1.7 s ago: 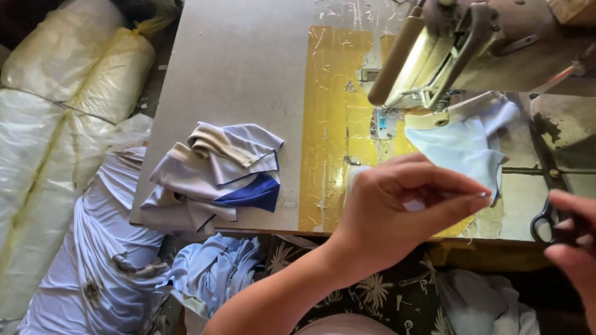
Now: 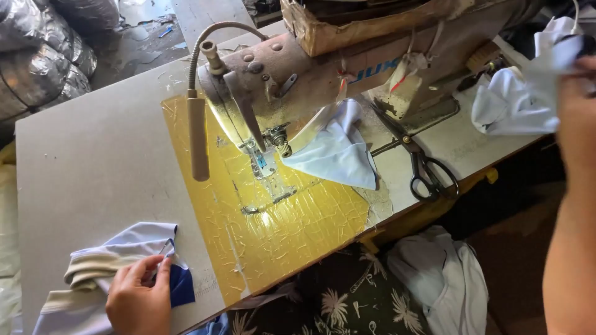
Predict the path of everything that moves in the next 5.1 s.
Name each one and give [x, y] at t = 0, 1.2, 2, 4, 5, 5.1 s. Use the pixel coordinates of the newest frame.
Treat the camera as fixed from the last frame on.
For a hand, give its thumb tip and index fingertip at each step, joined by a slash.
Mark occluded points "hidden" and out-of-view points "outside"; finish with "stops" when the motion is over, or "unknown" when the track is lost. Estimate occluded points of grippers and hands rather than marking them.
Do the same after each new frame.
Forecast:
white and blue sleeve piece: [126, 256] [308, 295] [285, 324] [316, 236] [327, 211] [328, 209]
small black thread snips: hidden [364, 311] [403, 272] hidden hidden hidden
left hand: [170, 258]/[159, 256] [312, 313]/[304, 310] [297, 306]/[276, 282] [263, 240]/[262, 236] unknown

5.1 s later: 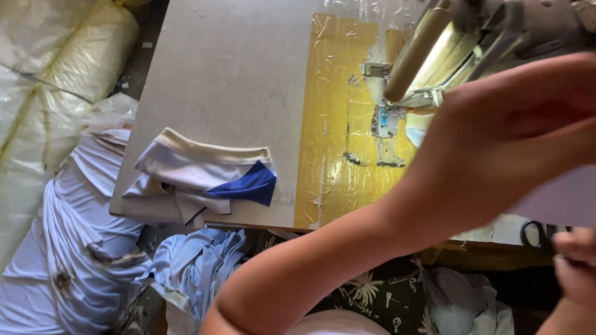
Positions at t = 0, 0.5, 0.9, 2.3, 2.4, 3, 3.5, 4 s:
white and blue sleeve piece: [563, 197] [405, 170] [407, 177] hidden hidden outside stops
white and blue sleeve piece: [210, 172] [210, 172] [210, 172] [220, 164] [281, 175] [430, 285] [434, 280] [450, 259]
small black thread snips: hidden [564, 259] [542, 248] hidden hidden [469, 303] [504, 306] [517, 285]
left hand: [551, 165]/[540, 145] [534, 226]/[542, 225] [531, 238]/[541, 238] [279, 180]/[274, 171] [312, 191]/[309, 185] [431, 288]/[421, 269] [385, 252]/[387, 239] [407, 238]/[404, 222]

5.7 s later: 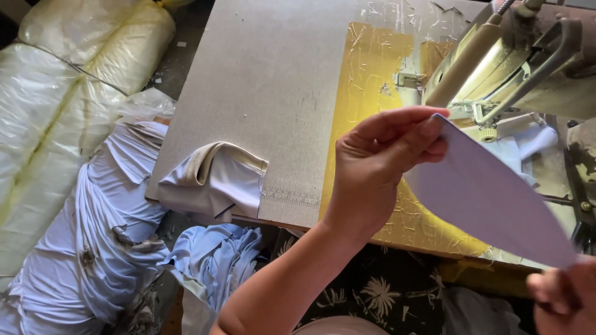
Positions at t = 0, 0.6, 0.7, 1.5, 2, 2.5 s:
white and blue sleeve piece: [489, 191] [430, 189] [425, 187] [539, 174] [586, 168] [586, 168]
white and blue sleeve piece: [214, 184] [214, 184] [214, 184] [213, 168] [421, 253] [425, 265]
small black thread snips: [568, 298] [533, 262] [532, 267] [489, 270] [463, 272] [507, 290]
left hand: [431, 136]/[431, 114] [499, 246]/[508, 241] [508, 256]/[513, 249] [262, 183]/[250, 175] [410, 258]/[405, 261] [403, 245]/[398, 237]
right hand: [581, 261]/[579, 291] [513, 273]/[525, 231] [517, 274]/[524, 235] unknown

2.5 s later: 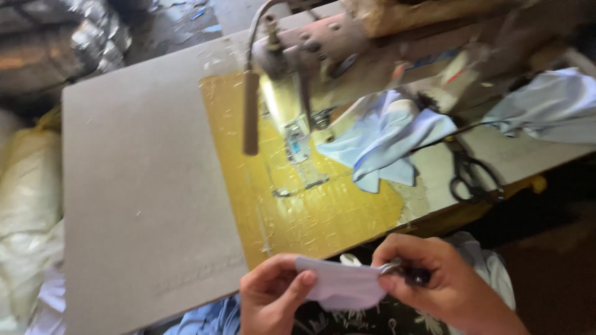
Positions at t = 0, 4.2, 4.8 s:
white and blue sleeve piece: [343, 284] [353, 230] [272, 322]
small black thread snips: [408, 274] hidden [384, 262]
left hand: [316, 277]/[312, 268] [248, 233]/[242, 221] [353, 274]/[349, 271]
right hand: [380, 280]/[380, 280] [469, 185]/[477, 196] [387, 271]/[373, 240]

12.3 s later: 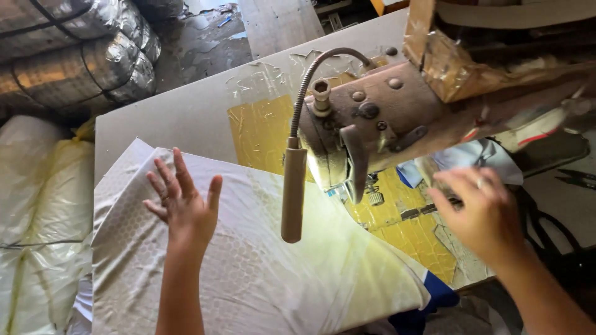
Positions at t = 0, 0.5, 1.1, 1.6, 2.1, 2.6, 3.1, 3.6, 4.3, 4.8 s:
white and blue sleeve piece: [438, 169] [413, 214] outside outside outside [317, 283] [333, 290] [337, 295] [326, 296] [320, 292]
white honeycomb-patterned jersey: [251, 251] [225, 271] [225, 271] [225, 271] [225, 271] [203, 260] [199, 266] [203, 262] [204, 259] [202, 256]
left hand: [218, 178]/[177, 155] [443, 331]/[418, 257] outside outside outside [321, 200]/[326, 197] [325, 211]/[326, 207] [327, 215]/[329, 214] [329, 207]/[329, 202] [328, 204]/[327, 199]
right hand: [431, 199]/[437, 181] [467, 254]/[435, 236] outside/[374, 318] [355, 328]/[358, 319] outside/[347, 315] [358, 249]/[332, 240] [361, 249]/[346, 241] [365, 240]/[349, 233] [366, 225]/[358, 231] [358, 222]/[341, 215]

